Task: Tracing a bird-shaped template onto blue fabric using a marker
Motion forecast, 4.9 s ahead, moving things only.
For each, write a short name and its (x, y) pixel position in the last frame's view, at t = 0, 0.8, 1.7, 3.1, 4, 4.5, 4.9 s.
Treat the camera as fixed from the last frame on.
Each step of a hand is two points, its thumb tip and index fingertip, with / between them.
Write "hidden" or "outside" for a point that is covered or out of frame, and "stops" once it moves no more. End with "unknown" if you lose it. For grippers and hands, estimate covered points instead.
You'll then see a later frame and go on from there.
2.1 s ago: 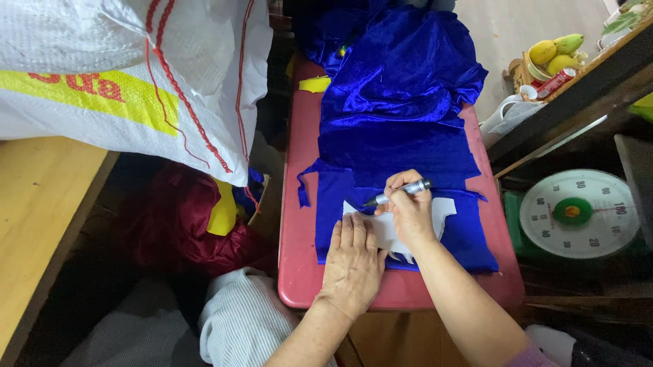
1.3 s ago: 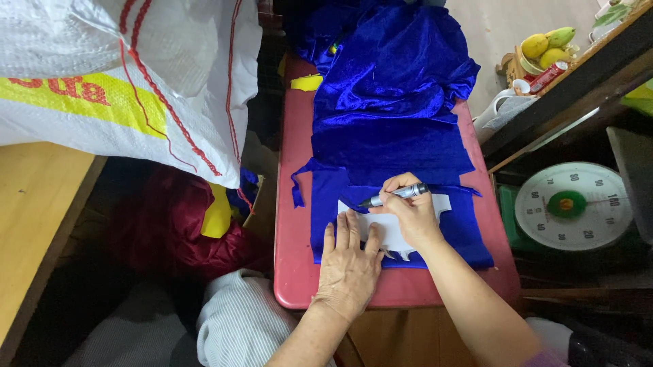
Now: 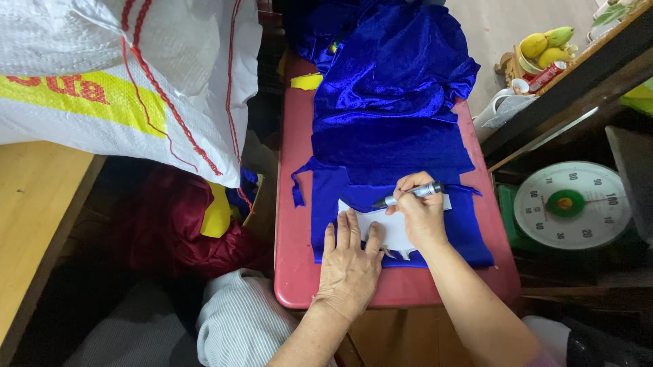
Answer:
silver marker with black ends: (409, 195) (402, 200) (398, 167) (389, 173) stops
white bird-shaped paper template: (391, 227) (391, 228) (393, 210) (392, 212) stops
left hand: (383, 250)/(374, 223) (383, 251)/(373, 222) (384, 233)/(375, 213) (382, 229)/(373, 210) (385, 233)/(374, 210) stops
right hand: (398, 196)/(405, 190) (390, 200)/(397, 195) (385, 179)/(393, 169) (377, 187)/(382, 174) stops

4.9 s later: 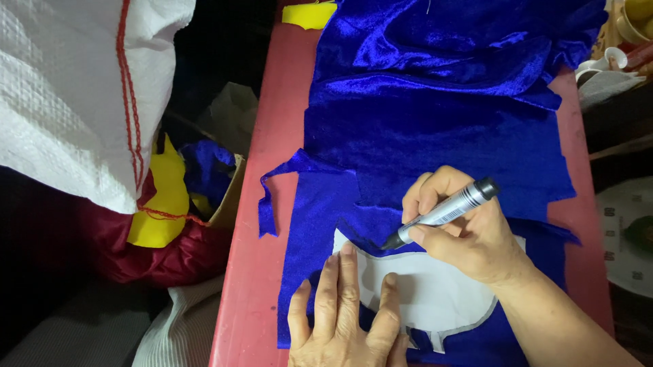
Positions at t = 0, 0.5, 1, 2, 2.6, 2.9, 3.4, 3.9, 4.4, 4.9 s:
silver marker with black ends: (442, 214) (447, 212) (454, 208) (472, 280) (479, 284) (479, 284) (476, 281) (488, 286) (488, 286) (504, 289)
left hand: (405, 319)/(391, 279) (405, 322)/(391, 282) (401, 315)/(410, 283) (402, 338)/(414, 285) (400, 339)/(413, 283) (397, 338)/(412, 283) (398, 335)/(414, 282) (400, 336)/(415, 283) stops
right hand: (412, 234)/(425, 214) (414, 230)/(430, 213) (421, 227)/(439, 211) (439, 278)/(464, 272) (445, 281)/(474, 271) (446, 279)/(471, 275) (444, 275)/(467, 270) (450, 275)/(481, 274) (451, 274)/(480, 275) (473, 274)/(494, 275)

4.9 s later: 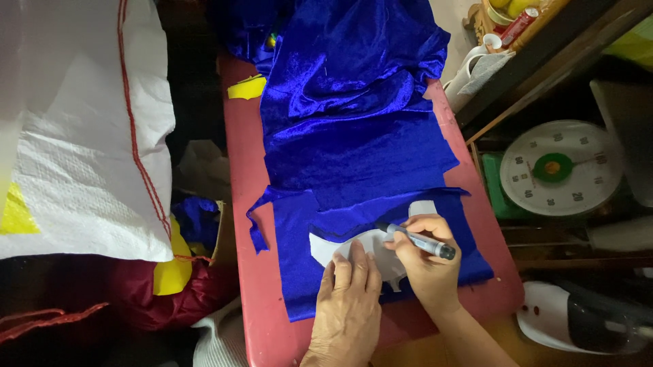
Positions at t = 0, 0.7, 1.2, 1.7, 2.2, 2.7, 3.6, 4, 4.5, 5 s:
silver marker with black ends: (416, 240) (410, 240) (416, 239) (429, 238) (428, 236) (438, 235) (445, 236) (448, 236) (455, 226) (451, 225)
left hand: (371, 292)/(369, 255) (374, 292)/(373, 261) (374, 291)/(390, 246) (377, 291)/(393, 248) (378, 289)/(397, 249) (378, 288)/(398, 249) (380, 287)/(398, 250) (380, 290)/(399, 250) (385, 285)/(399, 250) (385, 283)/(409, 250)
right hand: (398, 236)/(408, 233) (391, 237)/(402, 235) (397, 236)/(408, 234) (410, 233)/(421, 232) (409, 236)/(421, 230) (420, 232)/(431, 230) (424, 232)/(438, 231) (428, 230)/(441, 229) (438, 223)/(446, 221) (433, 226)/(442, 223)

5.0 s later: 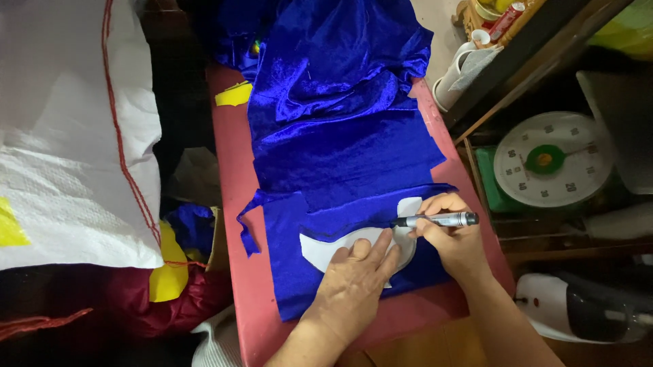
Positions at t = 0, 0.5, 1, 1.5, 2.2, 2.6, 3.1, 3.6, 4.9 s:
silver marker with black ends: (437, 220) (439, 216) (438, 218) (436, 220) (439, 210) (439, 211) (444, 209) (444, 210) (462, 206)
left hand: (375, 280)/(397, 247) (374, 282)/(399, 247) (376, 281)/(399, 247) (379, 282)/(400, 249) (378, 283)/(401, 247) (377, 282)/(399, 248) (386, 273)/(398, 249) (389, 260)/(408, 227) (388, 264)/(418, 223)
right hand: (419, 222)/(428, 218) (423, 219)/(431, 212) (421, 220)/(430, 214) (418, 222)/(426, 216) (422, 211)/(433, 206) (421, 212)/(431, 207) (426, 210)/(439, 202) (423, 211)/(434, 207) (442, 202)/(452, 199)

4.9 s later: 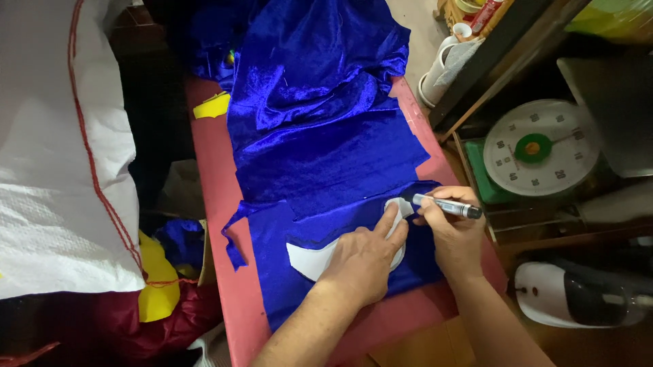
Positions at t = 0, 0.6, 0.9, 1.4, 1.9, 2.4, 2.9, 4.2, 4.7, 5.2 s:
silver marker with black ends: (445, 205) (462, 204) (465, 202) (454, 203) (454, 203) (459, 206) (474, 204) (461, 204) (473, 204) (457, 204)
left hand: (376, 268)/(404, 224) (375, 271)/(404, 210) (371, 251)/(399, 217) (372, 246)/(399, 218) (379, 258)/(405, 217) (378, 256)/(403, 216) (400, 265)/(400, 215) (387, 254)/(396, 224) (386, 269)/(373, 232) (385, 252)/(387, 220)
right hand: (425, 202)/(435, 198) (445, 195)/(455, 196) (446, 193)/(461, 194) (433, 198)/(448, 196) (434, 200)/(447, 197) (439, 201)/(453, 197) (458, 195)/(472, 194) (440, 199)/(457, 196) (457, 196)/(471, 197) (437, 199)/(453, 195)

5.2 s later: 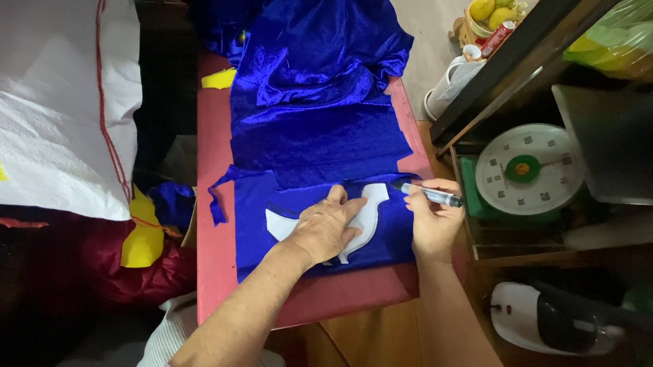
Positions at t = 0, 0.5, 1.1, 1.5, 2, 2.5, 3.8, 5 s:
silver marker with black ends: (426, 194) (432, 195) (426, 194) (431, 198) (430, 200) (426, 197) (442, 194) (430, 198)
white bird-shaped paper template: (335, 226) (337, 226) (335, 225) (337, 227) (337, 227) (339, 226) hidden (335, 354)
left hand: (355, 231)/(363, 203) (356, 234)/(360, 185) (359, 223)/(377, 195) (363, 223)/(385, 185) (363, 224)/(385, 182) (364, 225)/(386, 176) (271, 356)/(279, 358) (314, 344)/(320, 350)
right hand: (409, 187)/(424, 185) (415, 187)/(430, 187) (409, 187)/(423, 186) (413, 187)/(427, 189) (413, 191)/(426, 192) (410, 188)/(423, 192) (435, 183)/(442, 183) (420, 189)/(429, 190)

